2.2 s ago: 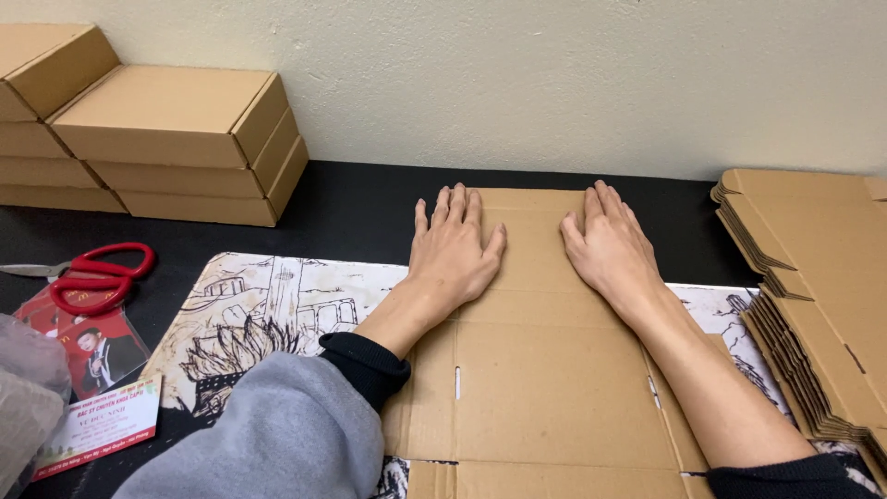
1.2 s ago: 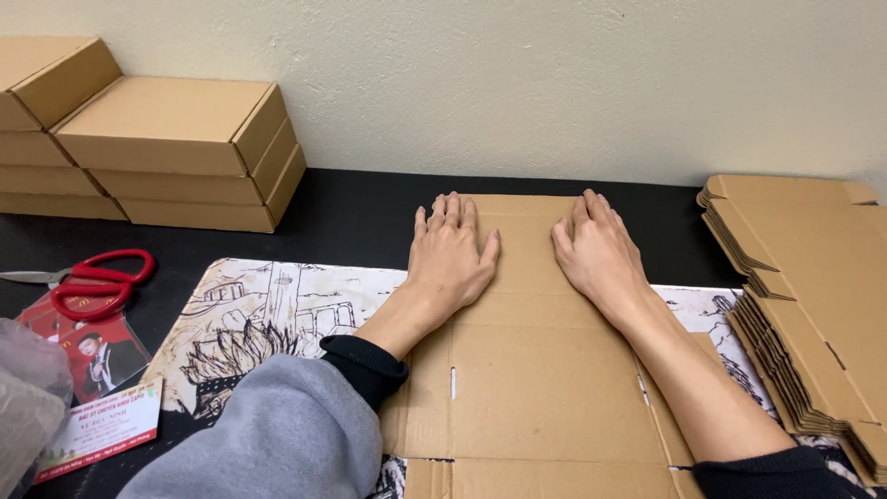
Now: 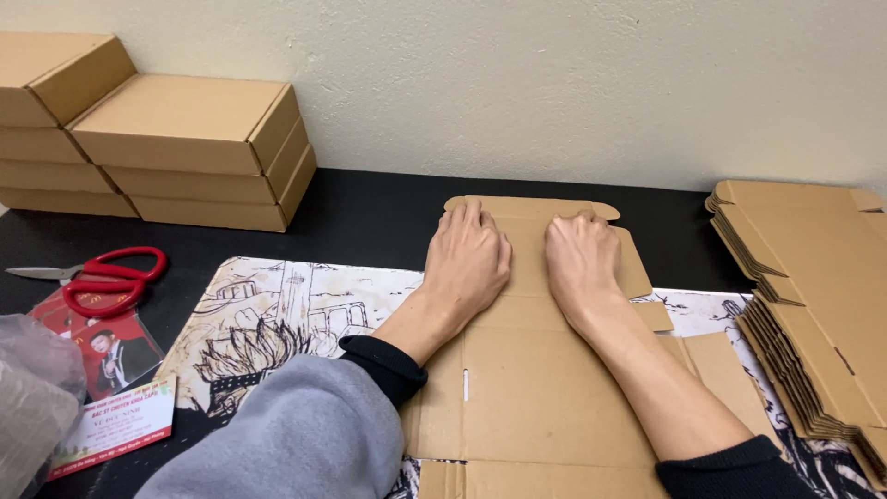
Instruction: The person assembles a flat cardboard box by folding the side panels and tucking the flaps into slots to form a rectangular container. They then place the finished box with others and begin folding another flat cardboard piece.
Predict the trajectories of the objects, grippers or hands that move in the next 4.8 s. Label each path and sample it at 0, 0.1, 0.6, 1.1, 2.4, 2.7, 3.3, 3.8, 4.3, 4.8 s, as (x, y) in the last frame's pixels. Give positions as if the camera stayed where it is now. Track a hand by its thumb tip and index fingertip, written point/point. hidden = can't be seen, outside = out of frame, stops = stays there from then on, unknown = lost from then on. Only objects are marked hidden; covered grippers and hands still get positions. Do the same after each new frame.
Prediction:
left hand: (501, 241)/(484, 223) (500, 241)/(485, 223) (500, 240)/(489, 233) (485, 231)/(489, 227) (518, 195)/(489, 195) (520, 205)/(485, 199) (539, 252)/(499, 213) (540, 288)/(500, 219) (543, 289)/(502, 216) (515, 284)/(491, 215)
right hand: (563, 230)/(570, 240) (566, 232)/(568, 241) (559, 235)/(557, 244) (513, 224)/(530, 237) (460, 287)/(460, 229) (469, 290)/(472, 225) (502, 288)/(506, 220) (563, 246)/(587, 215) (605, 277)/(598, 224) (592, 266)/(582, 235)

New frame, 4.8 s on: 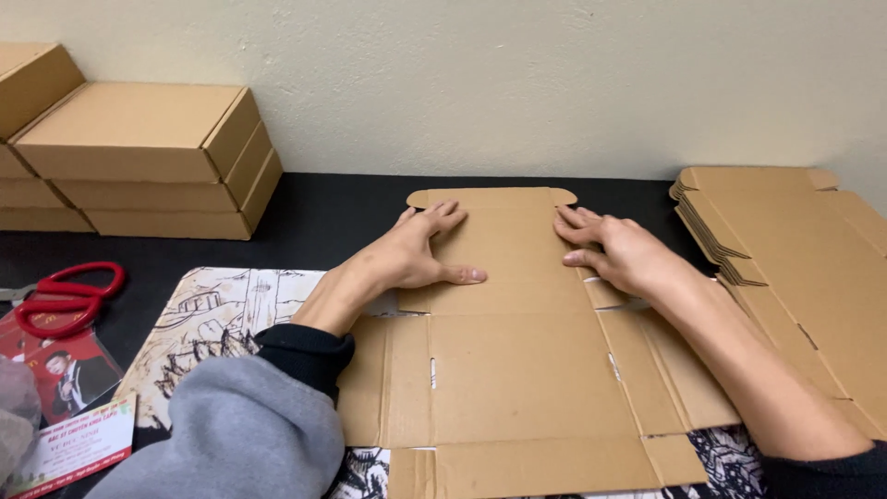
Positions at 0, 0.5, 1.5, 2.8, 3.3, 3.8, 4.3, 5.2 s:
flat brown cardboard box blank: (510, 319) (510, 318) (511, 308) (512, 312) (514, 314) (515, 312) (477, 335) (488, 336)
left hand: (483, 280)/(458, 212) (472, 284)/(456, 214) (449, 308)/(443, 225) (433, 321)/(433, 215) (433, 322)/(432, 216) (422, 320)/(432, 218) (406, 269)/(417, 261) (497, 261)/(491, 234)
right hand: (561, 258)/(550, 227) (572, 280)/(549, 228) (567, 263)/(554, 227) (428, 299)/(438, 214) (455, 316)/(454, 217) (575, 298)/(568, 213) (535, 286)/(551, 254) (527, 254)/(527, 251)

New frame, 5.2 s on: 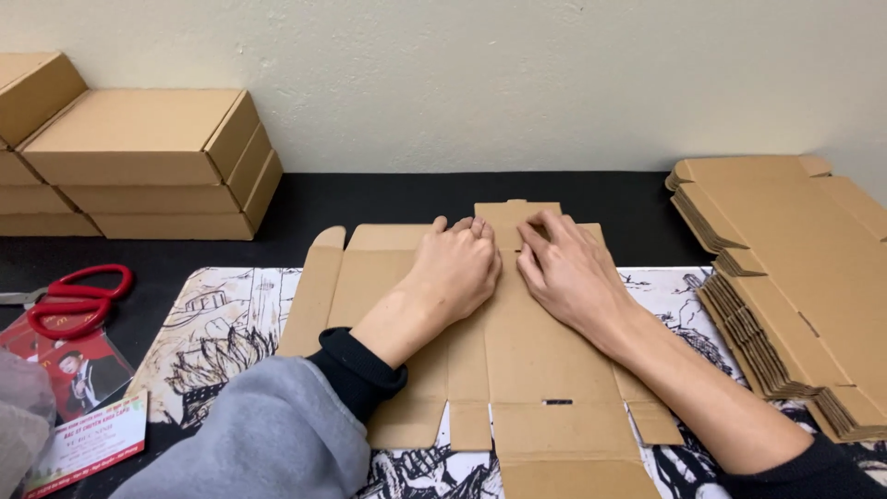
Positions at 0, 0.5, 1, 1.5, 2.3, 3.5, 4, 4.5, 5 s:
flat brown cardboard box blank: (485, 330) (482, 332) (481, 332) (480, 331) (471, 316) (474, 303) stops
left hand: (493, 256)/(487, 230) (507, 257)/(512, 231) (501, 258)/(489, 265) (502, 264)/(490, 272) (538, 309)/(502, 250) (532, 381)/(499, 245) (518, 371)/(503, 240) stops
right hand: (521, 248)/(522, 246) (542, 247)/(539, 237) (576, 259)/(583, 262) (549, 258)/(561, 269) (573, 271)/(565, 244) (578, 299)/(554, 254) (597, 334)/(550, 255) (619, 362)/(562, 252) (634, 363)/(568, 254)

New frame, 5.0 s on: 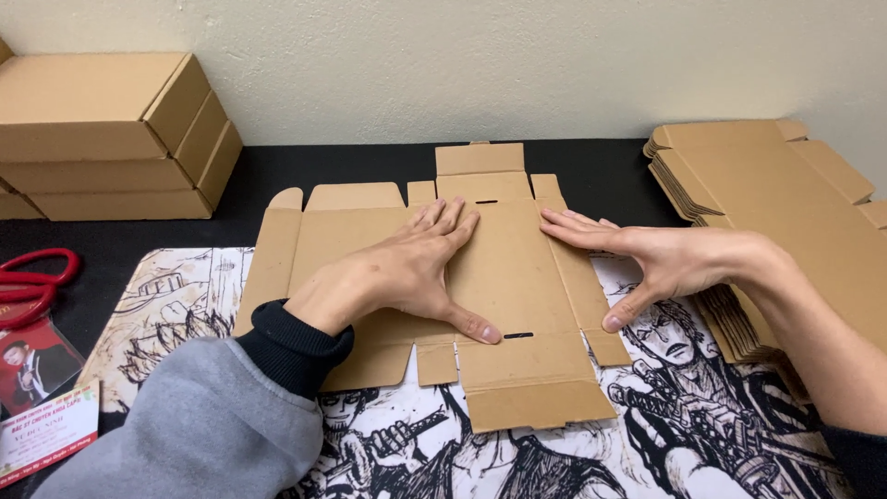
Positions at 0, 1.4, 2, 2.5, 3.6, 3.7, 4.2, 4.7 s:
flat brown cardboard box blank: (446, 273) (453, 267) (460, 260) (462, 260) (466, 262) (466, 262) (478, 271) (495, 280)
left hand: (493, 342)/(476, 208) (483, 341)/(476, 214) (490, 329)/(479, 210) (495, 331)/(482, 216) (496, 336)/(486, 222) (496, 336)/(487, 221) (510, 349)/(502, 231) (533, 394)/(526, 253)
right hand: (608, 332)/(543, 223) (570, 328)/(543, 212) (604, 362)/(542, 226) (521, 365)/(513, 230) (605, 318)/(550, 211) (603, 320)/(548, 209) (608, 334)/(563, 199) (524, 200)/(544, 173)

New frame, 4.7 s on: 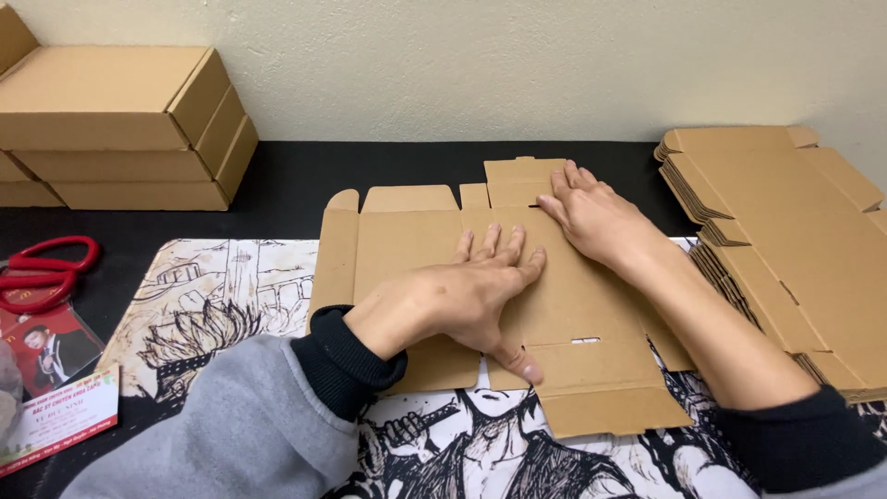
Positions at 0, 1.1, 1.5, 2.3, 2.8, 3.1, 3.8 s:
flat brown cardboard box blank: (507, 277) (492, 269) (492, 271) (492, 269) (495, 264) (481, 249) (493, 97)
left hand: (547, 388)/(539, 251) (359, 347)/(401, 195) (363, 347)/(403, 197) (337, 363)/(378, 202) (342, 347)/(366, 198) (362, 317)/(345, 226) (237, 49)/(287, 128)
right hand: (536, 199)/(556, 174) (492, 228)/(487, 185) (416, 259)/(431, 195) (421, 352)/(415, 230) (555, 289)/(546, 211) (641, 237)/(586, 202) (739, 73)/(727, 125)

